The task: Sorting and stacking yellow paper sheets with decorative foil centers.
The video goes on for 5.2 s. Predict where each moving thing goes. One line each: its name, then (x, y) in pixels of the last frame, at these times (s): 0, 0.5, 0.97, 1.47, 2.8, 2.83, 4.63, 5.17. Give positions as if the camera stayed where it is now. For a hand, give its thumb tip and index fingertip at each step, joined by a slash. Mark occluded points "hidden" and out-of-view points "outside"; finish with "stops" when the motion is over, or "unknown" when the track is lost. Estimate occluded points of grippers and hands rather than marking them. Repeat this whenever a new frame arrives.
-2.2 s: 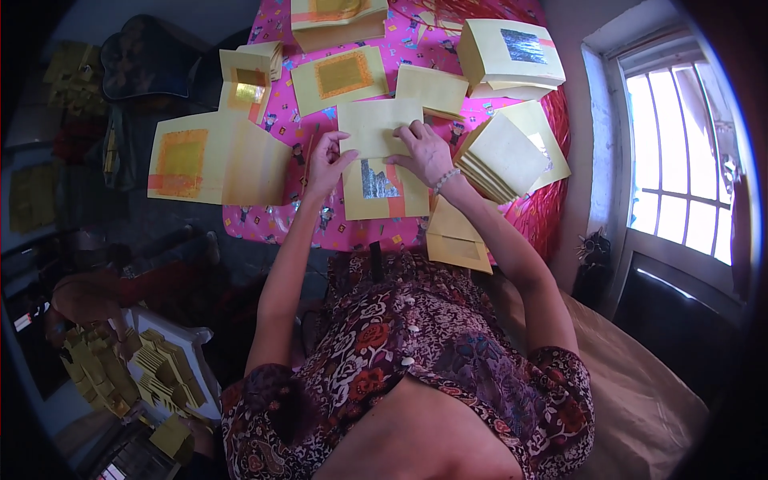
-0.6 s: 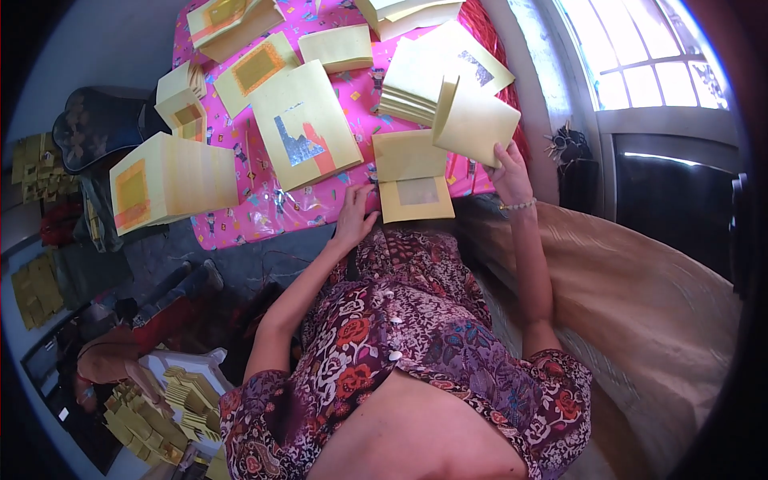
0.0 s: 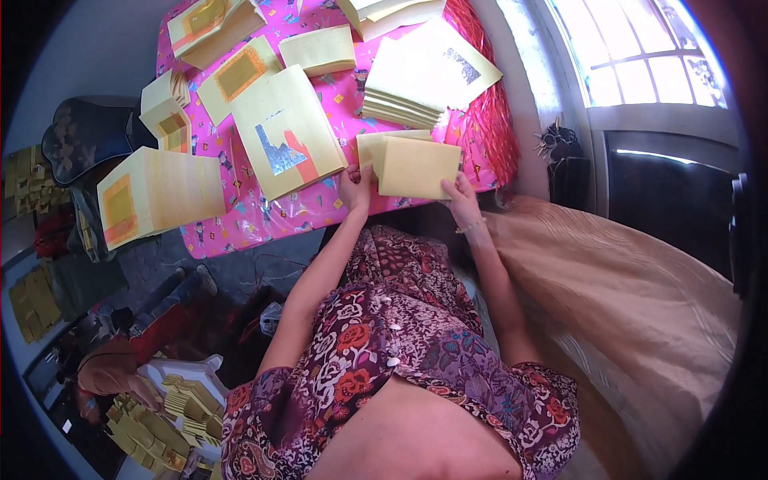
folded plain yellow paper bundle: (419, 168) (394, 159) (386, 155) (393, 157) (392, 149) (395, 151) (409, 166) (409, 166)
left hand: (366, 166)/(357, 166) (359, 167)/(356, 171) (368, 169)/(351, 169) (394, 187)/(387, 181) (389, 171)/(390, 162) (389, 177)/(389, 165) (313, 180)/(298, 166) (311, 178)/(298, 166)
right hand: (443, 179)/(443, 172) (419, 162)/(423, 156) (414, 161)/(425, 155) (423, 167)/(420, 147) (410, 161)/(415, 133) (410, 163)/(416, 136) (355, 151)/(359, 145) (352, 148)/(359, 143)

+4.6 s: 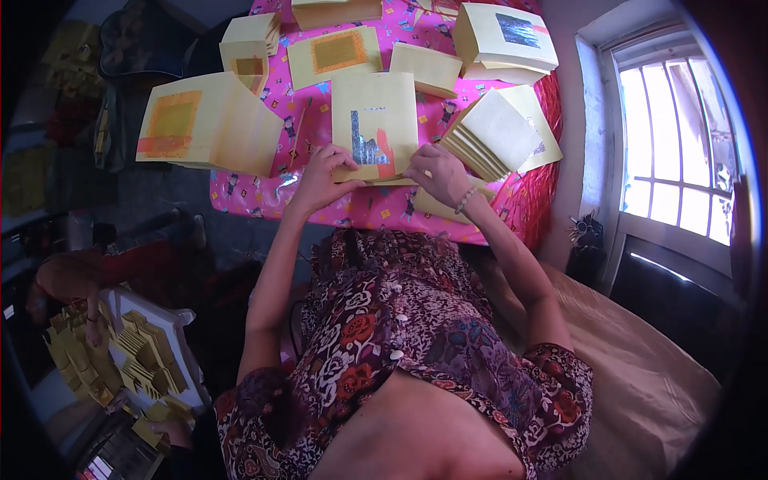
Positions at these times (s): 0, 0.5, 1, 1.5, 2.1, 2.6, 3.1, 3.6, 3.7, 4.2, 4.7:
yellow paper bundle with silver foil: (374, 127) (374, 127) (375, 125) (374, 106) stops
left hand: (360, 186)/(351, 168) (359, 185)/(350, 168) (348, 177)/(346, 152) (340, 130)/(335, 123) (345, 123)/(331, 130) (344, 126)/(335, 129) (344, 124)/(334, 125) (354, 128)/(353, 120) (360, 127)/(355, 116) (366, 128)/(355, 115) (367, 124)/(354, 112)
right hand: (409, 175)/(414, 171) (408, 172)/(414, 169) (411, 166)/(417, 164) (411, 162)/(414, 132) (409, 121)/(419, 129) (409, 127)/(423, 134) (408, 127)/(423, 131) (407, 124)/(412, 119) stops

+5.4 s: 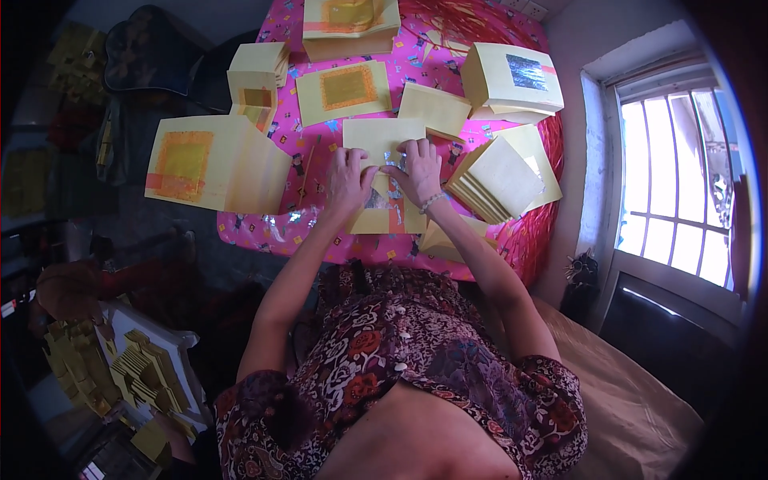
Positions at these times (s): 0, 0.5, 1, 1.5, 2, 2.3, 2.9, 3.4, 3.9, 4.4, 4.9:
folded plain yellow paper bundle: (445, 241) (445, 241) (445, 241) (445, 241) (445, 241) (445, 241) (443, 225) hidden hidden hidden hidden
yellow paper bundle with silver foil: (384, 146) (391, 151) (391, 148) (396, 155) (408, 155) (488, 221) (499, 301) (468, 248) stops
left hand: (376, 169)/(363, 155) (366, 170)/(357, 158) (353, 168)/(348, 159) (344, 157)/(332, 154) (352, 135)/(340, 122) (387, 169)/(376, 140) (422, 238)/(408, 229) (414, 227)/(412, 227) (419, 231)/(413, 229) stops
right hand: (388, 171)/(403, 150) (405, 170)/(422, 151) (409, 170)/(421, 151) (413, 171)/(422, 154) (427, 147)/(443, 123) (472, 167)/(465, 154) (496, 290)/(498, 267) (466, 247)/(469, 239) (463, 243)/(468, 236) (468, 246)/(477, 246) (465, 246)/(473, 245)

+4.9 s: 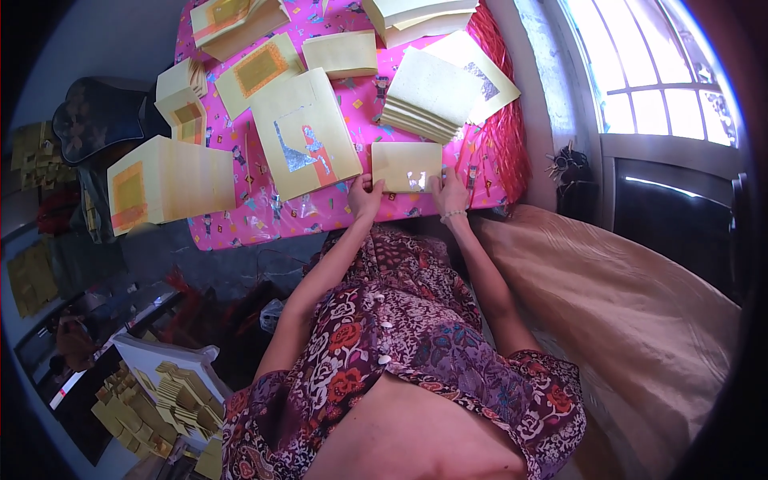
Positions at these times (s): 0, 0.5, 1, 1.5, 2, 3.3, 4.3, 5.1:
yellow paper bundle with silver foil: (306, 133) (306, 133) (306, 133) (306, 133) (291, 137) (289, 137) (290, 105) (287, 105)
left hand: (381, 179)/(372, 178) (381, 177)/(371, 175) (386, 178)/(364, 175) (327, 201)/(314, 188) (311, 192)/(297, 174) (308, 191)/(296, 179) (277, 135)/(267, 139) (283, 137)/(272, 150)
right hand: (434, 178)/(444, 174) (435, 175)/(443, 171) (441, 162)/(454, 148) (359, 180)/(352, 156) (353, 172)/(355, 159) (347, 162)/(355, 156) (336, 112)/(347, 106) (336, 116)/(353, 114)

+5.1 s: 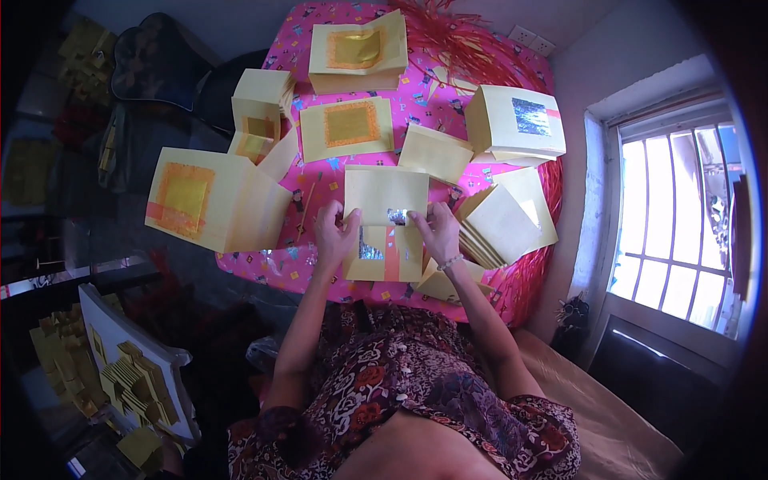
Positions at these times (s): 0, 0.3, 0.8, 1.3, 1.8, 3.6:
left hand: (356, 210)/(341, 217) (355, 205)/(340, 213) (356, 202)/(343, 212) (359, 200)/(343, 198) (376, 206)/(364, 196) (382, 209)/(360, 201)
right hand: (413, 213)/(426, 217) (413, 209)/(427, 215) (412, 206)/(427, 214) (412, 205)/(428, 206) (413, 204)/(421, 204) (400, 210)/(414, 196)

